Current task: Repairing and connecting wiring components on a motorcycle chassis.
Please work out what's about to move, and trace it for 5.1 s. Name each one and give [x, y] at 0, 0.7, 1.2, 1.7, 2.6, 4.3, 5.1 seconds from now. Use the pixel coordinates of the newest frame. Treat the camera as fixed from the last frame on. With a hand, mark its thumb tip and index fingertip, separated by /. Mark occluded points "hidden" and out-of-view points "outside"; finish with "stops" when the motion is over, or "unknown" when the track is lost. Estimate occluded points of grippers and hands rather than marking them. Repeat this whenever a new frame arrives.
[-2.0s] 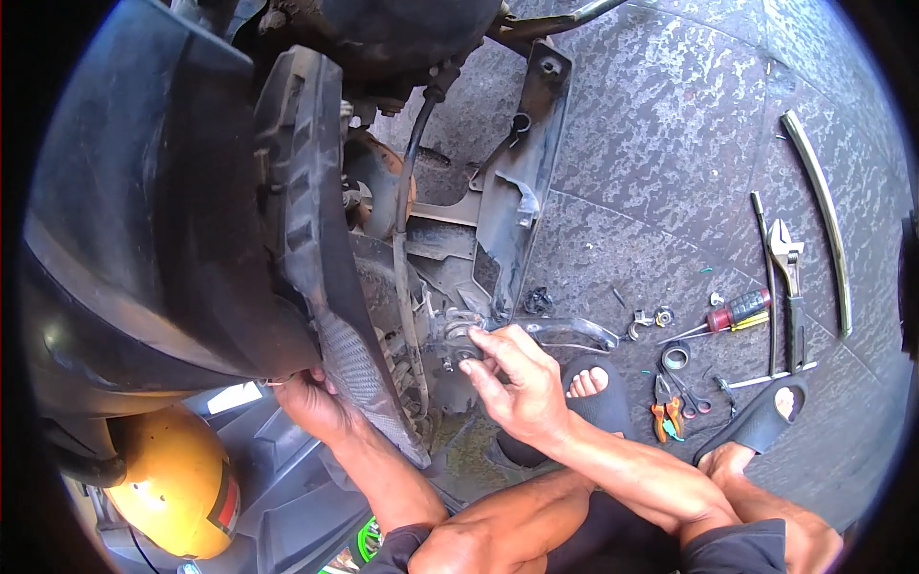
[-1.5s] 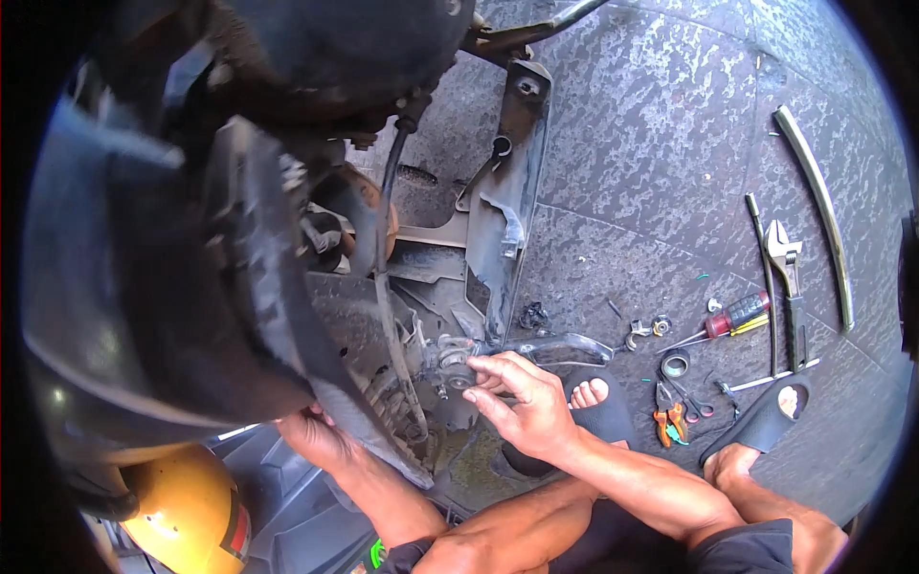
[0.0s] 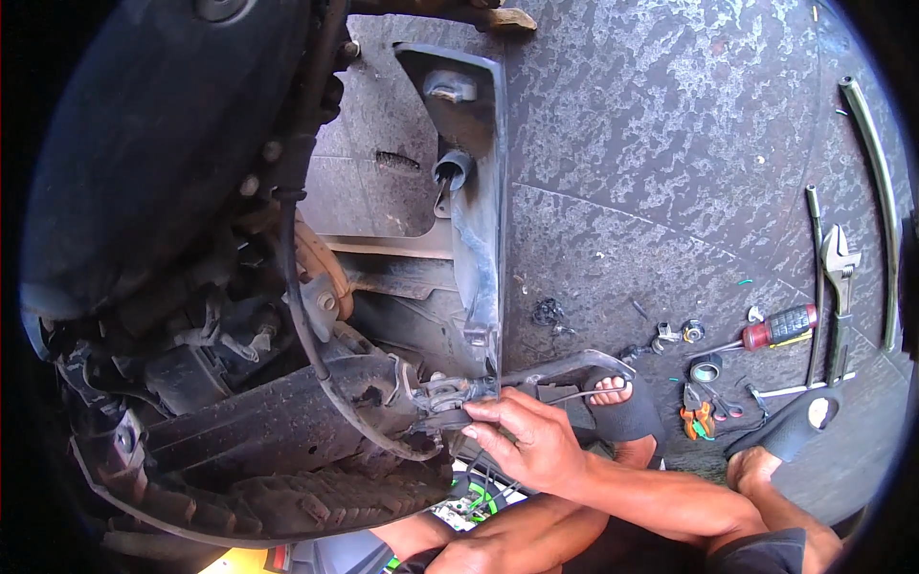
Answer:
round black side-stand switch: [448, 420] [447, 424] [444, 420] [443, 420] hidden hidden [460, 333]
left hand: [575, 558]/[633, 522] [559, 559]/[604, 525] [570, 541]/[613, 507] [592, 551]/[631, 513] [504, 508]/[501, 478] [487, 344]/[499, 296] [465, 353]/[465, 327]
right hand: [471, 435]/[470, 410] [470, 438]/[474, 414] [468, 440]/[472, 413] [473, 436]/[472, 412] [472, 366]/[508, 335] outside unknown

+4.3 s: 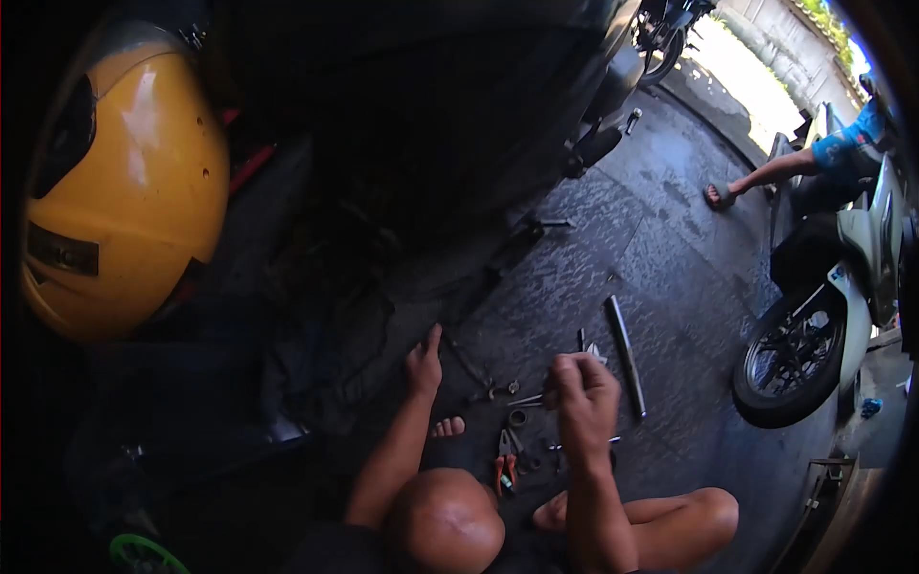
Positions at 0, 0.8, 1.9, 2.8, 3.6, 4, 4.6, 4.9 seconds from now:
left hand: [429, 327]/[427, 324] [412, 327]/[410, 322] [407, 344]/[390, 329] [410, 352]/[376, 347] [408, 351]/[368, 341] [409, 346]/[377, 340] [408, 335]/[409, 329] [410, 326]/[412, 322]
right hand: [557, 359]/[546, 375] [606, 360]/[577, 387] [457, 359]/[439, 356] [423, 355]/[418, 346] [411, 352]/[410, 347] [416, 343]/[411, 339] [428, 341]/[420, 344] [477, 366]/[473, 366]

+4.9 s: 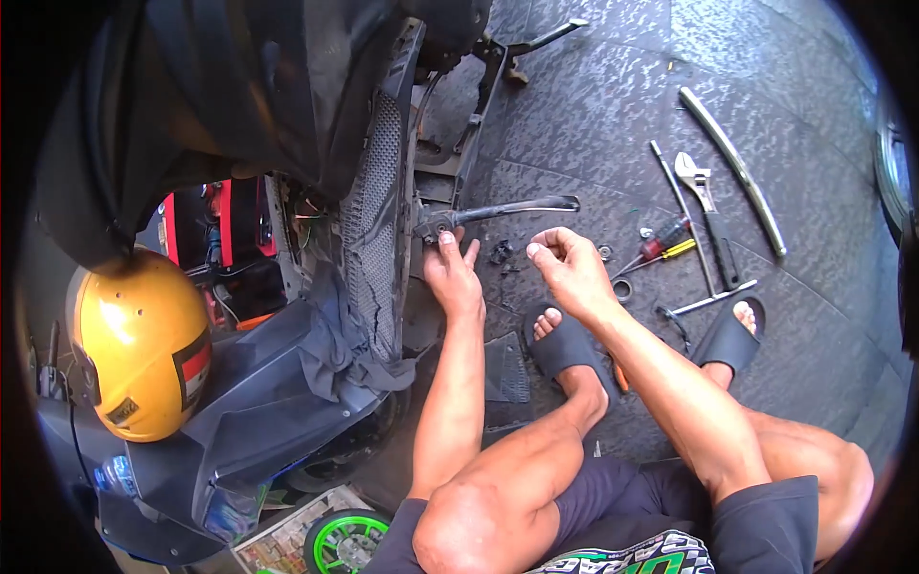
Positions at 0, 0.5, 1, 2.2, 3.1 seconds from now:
left hand: [442, 233]/[450, 224] [445, 227]/[443, 222] [447, 241]/[407, 236] [641, 485]/[629, 471] [559, 286]/[569, 300]
right hand: [533, 250]/[536, 247] [582, 305]/[586, 299] [594, 292]/[594, 287] [650, 329]/[654, 324] [596, 244]/[598, 236]

